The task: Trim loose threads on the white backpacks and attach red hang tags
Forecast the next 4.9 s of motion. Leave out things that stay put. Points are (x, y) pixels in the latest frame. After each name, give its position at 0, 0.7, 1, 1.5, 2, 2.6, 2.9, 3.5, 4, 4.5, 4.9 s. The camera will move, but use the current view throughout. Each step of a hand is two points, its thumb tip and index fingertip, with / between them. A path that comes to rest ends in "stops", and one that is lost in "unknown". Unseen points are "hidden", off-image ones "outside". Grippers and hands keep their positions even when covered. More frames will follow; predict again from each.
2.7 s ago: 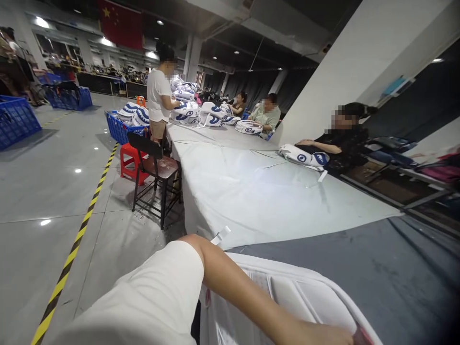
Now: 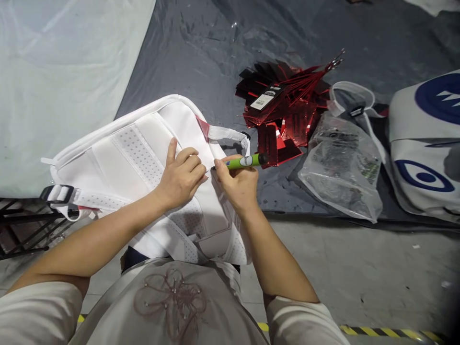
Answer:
white backpack with blue shark print: (155, 177) (156, 183) (163, 186) (142, 230) (161, 233) (171, 218) (170, 212) (166, 215) (164, 219) stops
green pen-shaped lighter: (241, 162) (237, 156) (246, 189) (239, 309) (181, 256) (202, 218) (191, 165) (209, 185) (190, 189) stops
left hand: (206, 174)/(200, 175) (205, 171)/(200, 168) (189, 161)/(184, 147) (176, 240)/(153, 230) (169, 170)/(183, 119) (172, 176)/(191, 130) (172, 172)/(187, 128) (168, 169)/(181, 130) (166, 167)/(180, 131) stops
right hand: (216, 160)/(218, 166) (215, 157)/(217, 166) (220, 183)/(222, 180) (200, 238)/(194, 254) (172, 222)/(155, 219) (189, 193)/(187, 178) (188, 166)/(190, 144) (192, 182)/(193, 176) (186, 194)/(176, 188) (183, 192)/(176, 190) (183, 192)/(177, 192)

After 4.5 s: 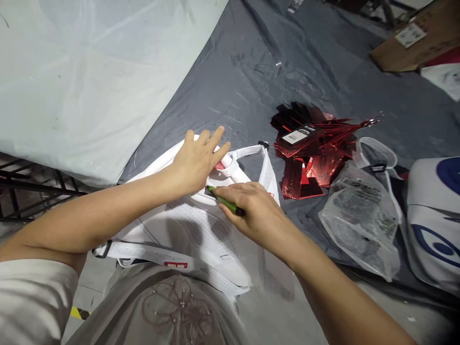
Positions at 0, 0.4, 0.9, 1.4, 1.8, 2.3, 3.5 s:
white backpack with blue shark print: (190, 225) (191, 225) (202, 225) (203, 229) (205, 228) (202, 224) (198, 222)
green pen-shaped lighter: (226, 201) (226, 201) (214, 201) (206, 194) (203, 191) (199, 187) (197, 187)
left hand: (209, 172)/(229, 144) (206, 172)/(229, 145) (181, 181)/(219, 130) (178, 169)/(212, 133) (176, 169)/(207, 131) (175, 166)/(205, 130) (172, 167)/(204, 129)
right hand: (222, 202)/(214, 199) (222, 203)/(214, 200) (212, 203)/(200, 192) (200, 195)/(191, 182) (197, 193)/(189, 180) (195, 190)/(188, 179) (191, 185)/(184, 177)

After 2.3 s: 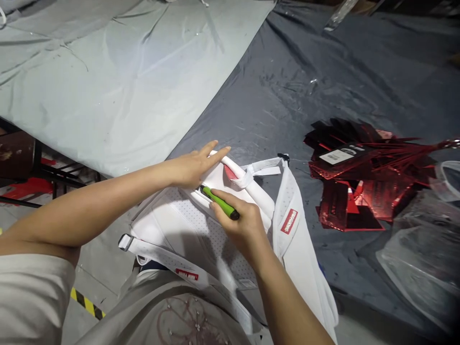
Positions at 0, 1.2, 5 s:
green pen-shaped lighter: (220, 202) (219, 202) outside
clear plastic pouch: (425, 268) (425, 268) outside
right hand: (216, 205)/(210, 193) (212, 200)/(206, 191) (422, 281)/(397, 262)

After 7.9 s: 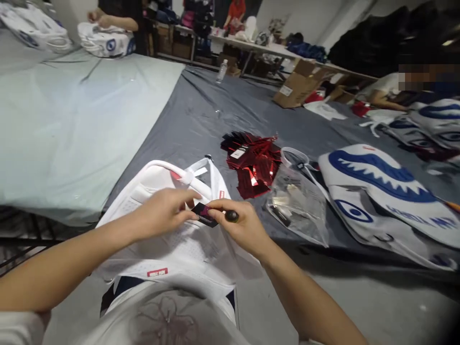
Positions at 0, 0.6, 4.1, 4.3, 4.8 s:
white backpack with blue shark print: (165, 235) (167, 234) outside stops
green pen-shaped lighter: (230, 216) (207, 184) hidden hidden (332, 184)
small black label: (204, 213) (183, 179) hidden hidden hidden
bundle of shiny red hang tags: (252, 161) (252, 161) (252, 161) (252, 161) (263, 173)
left hand: (192, 207)/(195, 199) (146, 200)/(134, 179) unknown
right hand: (213, 208)/(209, 208) (188, 180)/(186, 180) (281, 152)/(282, 152) unknown

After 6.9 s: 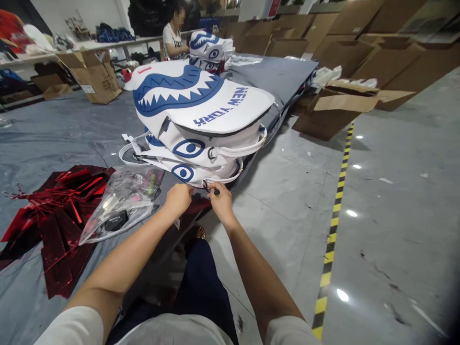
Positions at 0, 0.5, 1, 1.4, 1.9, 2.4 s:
green pen-shaped lighter: (216, 194) (227, 189) (218, 190) (214, 194) (217, 196) (214, 194)
left hand: (191, 192)/(194, 194) (200, 190)/(203, 186) (194, 191)/(196, 189) (194, 188)/(197, 188) (199, 191)/(202, 193) (200, 193)/(204, 193)
right hand: (212, 190)/(205, 187) (217, 182)/(215, 186) (209, 181)/(206, 179) (205, 177)/(208, 181) (204, 184)/(206, 185) (205, 191)/(204, 195)

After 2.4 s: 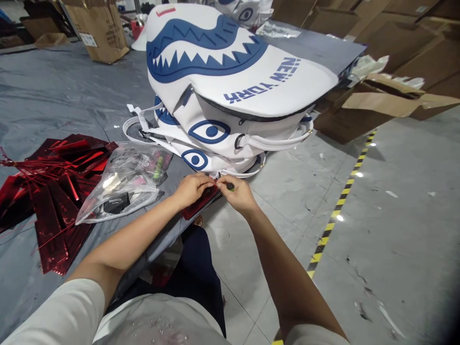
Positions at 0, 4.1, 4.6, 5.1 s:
left hand: (212, 184)/(216, 185) (209, 186)/(214, 181) (215, 185)/(217, 183) (80, 222)/(82, 212)

